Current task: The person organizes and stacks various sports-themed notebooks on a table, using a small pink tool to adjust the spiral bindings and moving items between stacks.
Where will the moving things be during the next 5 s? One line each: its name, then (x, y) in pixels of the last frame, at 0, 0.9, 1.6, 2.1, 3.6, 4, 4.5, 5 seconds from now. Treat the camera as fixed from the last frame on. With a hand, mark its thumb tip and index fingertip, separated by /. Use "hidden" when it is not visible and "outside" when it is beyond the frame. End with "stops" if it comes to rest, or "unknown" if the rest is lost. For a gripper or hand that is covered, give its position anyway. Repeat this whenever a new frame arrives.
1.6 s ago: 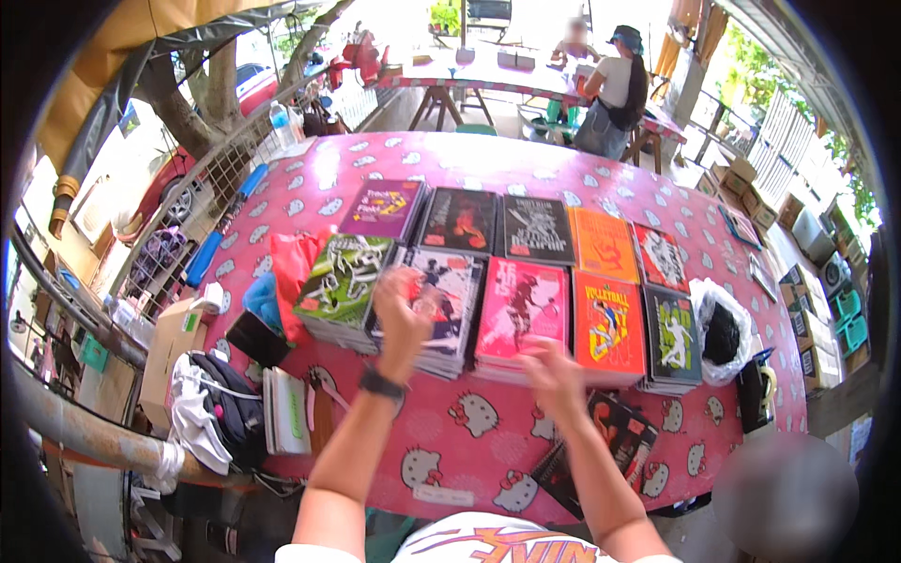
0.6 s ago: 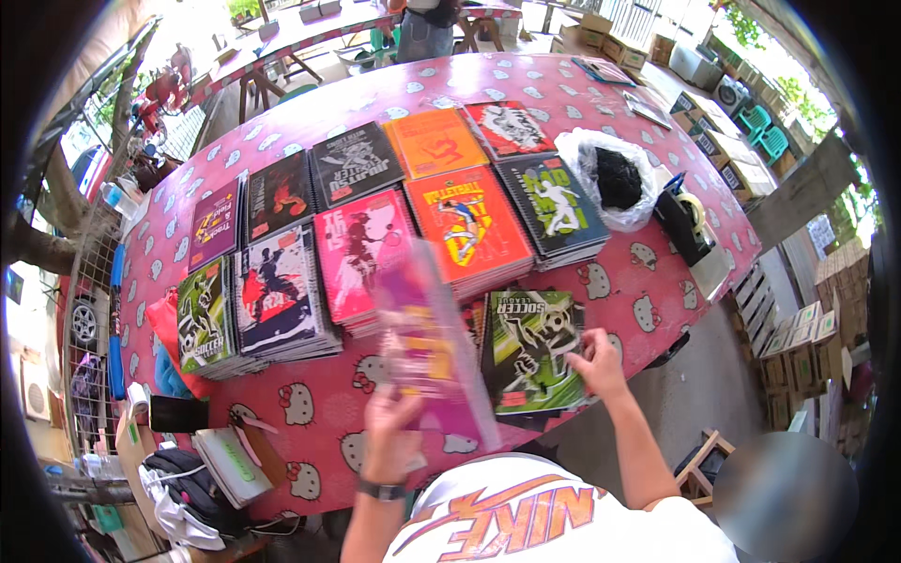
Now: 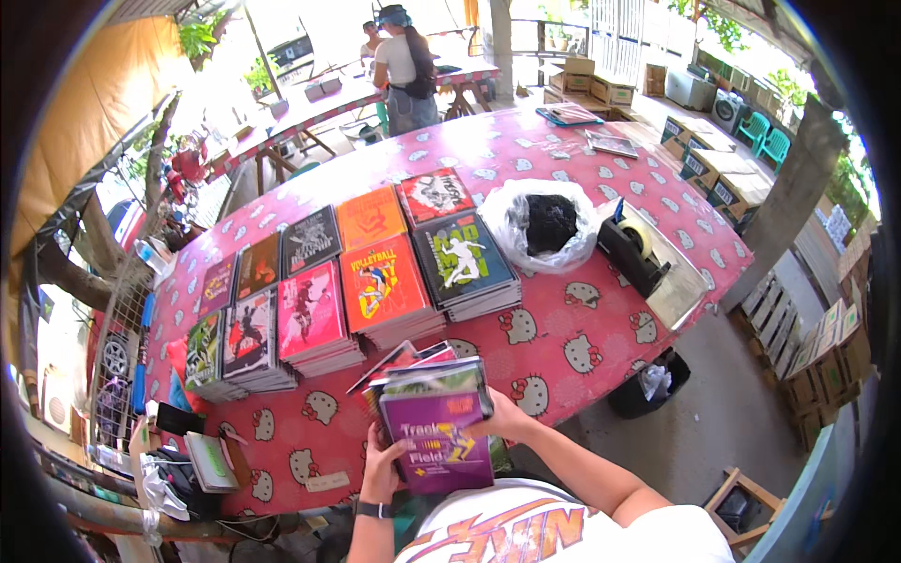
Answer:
stack of assorted spiral notebooks: (422, 387) (388, 386) (400, 403) (474, 401) hidden hidden hidden hidden
purple Track & Field notebook: (439, 441) (403, 410) (408, 430) (474, 398) hidden hidden hidden hidden
red baseball notebook: (435, 194) (435, 194) (435, 194) (435, 194) (435, 194) (453, 184) (477, 393) (502, 382)
orange gymnastics notebook: (370, 217) (370, 217) (370, 217) (370, 217) (370, 217) (370, 217) (354, 220) (454, 397)
left hand: (405, 438)/(389, 413) (397, 421)/(355, 383) (404, 436)/(389, 414) (425, 379)/(393, 369) (369, 303)/(352, 300) (364, 231)/(339, 234) (373, 195)/(366, 196) (413, 415)/(433, 395)
right hand: (462, 431)/(457, 388) (426, 403)/(432, 341) (422, 419)/(438, 369) (487, 341)/(515, 322) (504, 228)/(506, 221) (476, 179)/(486, 181) (524, 409)/(543, 402) (487, 278)/(496, 249)

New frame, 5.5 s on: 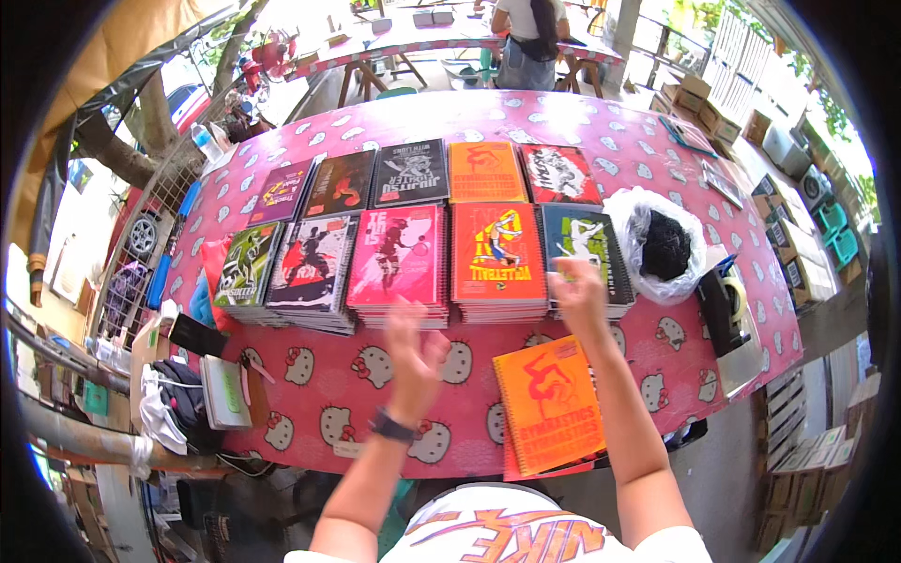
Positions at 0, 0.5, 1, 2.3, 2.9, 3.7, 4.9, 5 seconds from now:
pink tennis notebook: (397, 256) (396, 258) (603, 384) (582, 384) hidden hidden hidden hidden
white and navy martial arts notebook: (313, 262) (313, 265) (364, 316) (512, 398) (512, 398) hidden hidden hidden
black basketball notebook: (339, 183) (339, 183) (339, 183) (297, 164) (552, 413) stops
black jiu-jitsu notebook: (410, 172) (410, 172) (410, 172) (552, 190) (609, 396) stops
green soccer notebook: (246, 265) (246, 265) (246, 265) (246, 265) (246, 265) (265, 272) (421, 373) (445, 369)
purple Track & Field notebook: (280, 191) (280, 191) (280, 191) (280, 191) (280, 191) (276, 196) (733, 411) (746, 419)
left hand: (443, 336)/(420, 305) (324, 268)/(283, 250) (316, 321)/(327, 314) (277, 183)/(272, 176) (530, 382)/(507, 343) (245, 280)/(225, 279) (388, 417)/(403, 369) (399, 412)/(415, 370)
right hand: (550, 281)/(557, 260) (383, 279)/(355, 277) (631, 330)/(628, 318) (601, 243)/(603, 219) (613, 407)/(618, 391) (293, 204)/(314, 185) (733, 441)/(739, 401) (738, 444)/(745, 404)

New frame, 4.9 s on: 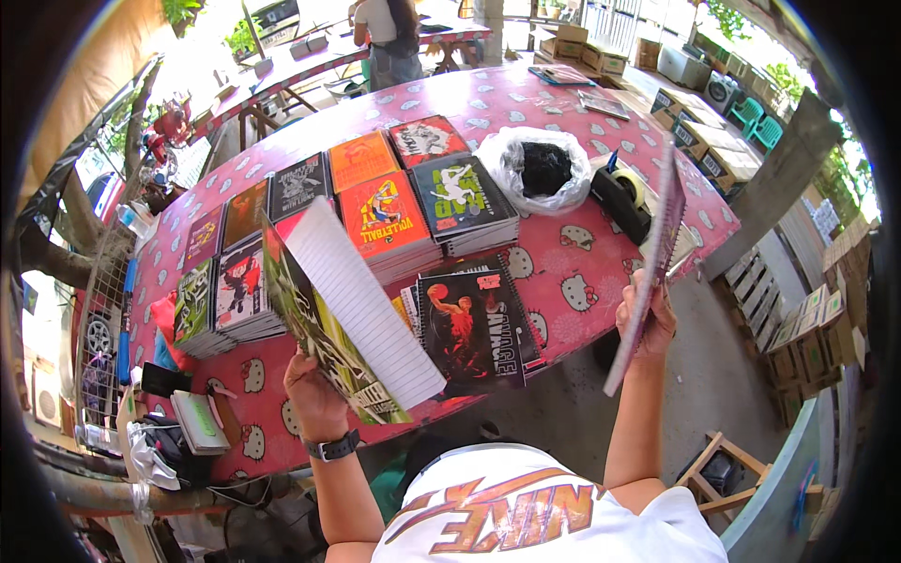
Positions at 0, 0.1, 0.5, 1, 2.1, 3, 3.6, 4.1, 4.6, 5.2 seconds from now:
dark blue badminton notebook: (459, 194) (459, 194) (459, 194) (459, 194) (461, 201) (516, 292) (502, 278) (502, 278) (502, 278) hidden
green soccer notebook: (338, 321) (352, 308) (475, 322) (447, 280) (447, 280) hidden hidden hidden hidden hidden
purple Track & Field notebook: (650, 267) (671, 270) (618, 302) (479, 344) (493, 394) stops
red baseball notebook: (428, 139) (428, 139) (428, 139) (428, 139) (426, 142) (460, 333) (466, 337) stops
orange gymnastics notebook: (363, 159) (363, 159) (363, 159) (363, 159) (363, 159) (363, 159) (363, 159) (366, 162) (335, 114) (452, 298)
red-orange volleyball notebook: (383, 214) (383, 214) (383, 214) (383, 214) (383, 214) (383, 214) (383, 214) (391, 219) (443, 181) hidden
left hand: (316, 361)/(318, 316) (319, 347)/(322, 307) (494, 308)/(498, 285) (440, 330)/(415, 322) (413, 161)/(406, 156) (430, 353)/(411, 354) (420, 337)/(388, 319) (364, 178)/(334, 185) (302, 146)/(297, 150) (446, 347)/(401, 318)
right hand: (659, 290)/(649, 254) (667, 291)/(655, 253) (653, 305)/(646, 270) (515, 294)/(521, 270) (478, 203)/(506, 193) (511, 314)/(522, 306) (511, 279)/(521, 261) (395, 233)/(424, 198) (468, 178)/(471, 172) (503, 279)/(519, 246)

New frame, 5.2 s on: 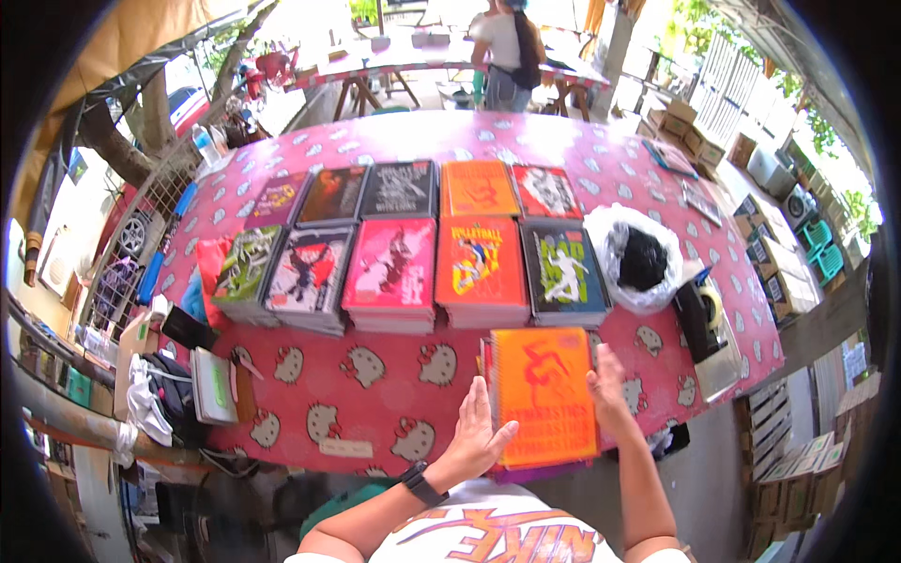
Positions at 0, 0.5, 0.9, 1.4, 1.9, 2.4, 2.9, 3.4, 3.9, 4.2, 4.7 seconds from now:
pink tennis notebook: (391, 263) (421, 280) (604, 362) hidden hidden hidden hidden hidden hidden hidden hidden
black jiu-jitsu notebook: (398, 189) (418, 190) (395, 202) (540, 370) stops
pink tennis notebook: hidden hidden (397, 274) (397, 274) (397, 274) (397, 274) (397, 274) (406, 275) (469, 317) (506, 377) (449, 360)
black jiu-jitsu notebook: hidden hidden hidden (407, 188) (407, 188) (407, 188) (409, 191) (637, 201) (569, 399) (577, 395) (608, 414)
left hand: (507, 419)/(471, 374) (419, 211)/(388, 194) (362, 217)/(366, 206) (501, 393)/(464, 340) (337, 211)/(311, 198) (318, 277)/(287, 255) (391, 287)/(365, 243) (392, 269)/(363, 233) (435, 266)/(442, 256) (471, 325)/(462, 317) (406, 349)/(400, 314)
right hand: (583, 371)/(604, 340) (403, 285)/(449, 250) (611, 343)/(615, 332) (587, 356)/(610, 330) (382, 226)/(403, 214) (346, 211)/(376, 193) (419, 208)/(450, 202) (658, 254)/(657, 219) (598, 438)/(612, 432) (598, 420)/(604, 412) (637, 433)/(643, 417)

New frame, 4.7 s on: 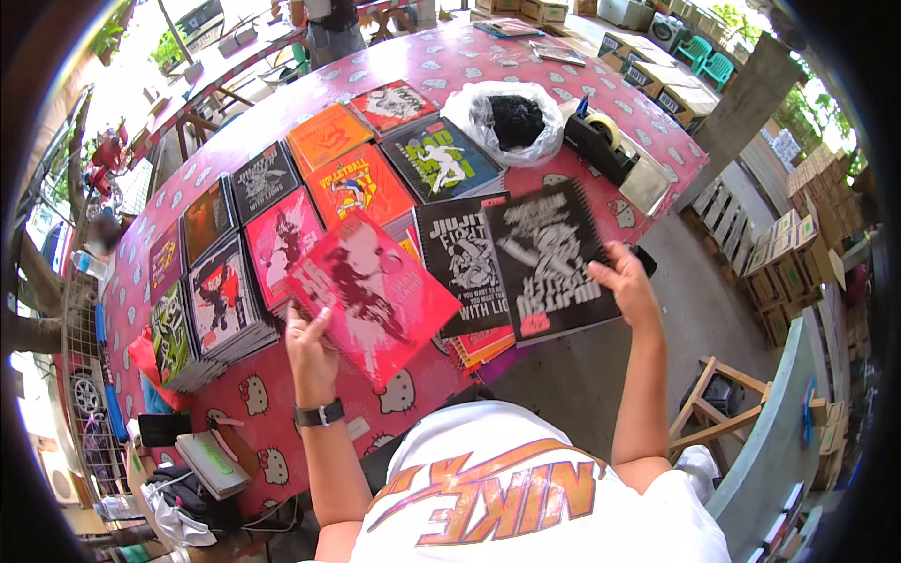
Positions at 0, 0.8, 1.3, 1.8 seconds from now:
pink tennis notebook: (372, 296) (421, 294) (289, 293) (304, 244)
black jiu-jitsu notebook: (552, 262) (593, 229) (420, 158) (282, 162)
left hand: (329, 309)/(307, 282) (382, 306)/(366, 281) (262, 310)/(246, 287) (324, 269)/(308, 245)
right hand: (592, 266)/(589, 249) (631, 246)/(631, 230) (466, 159)/(466, 145) (303, 158)/(314, 140)

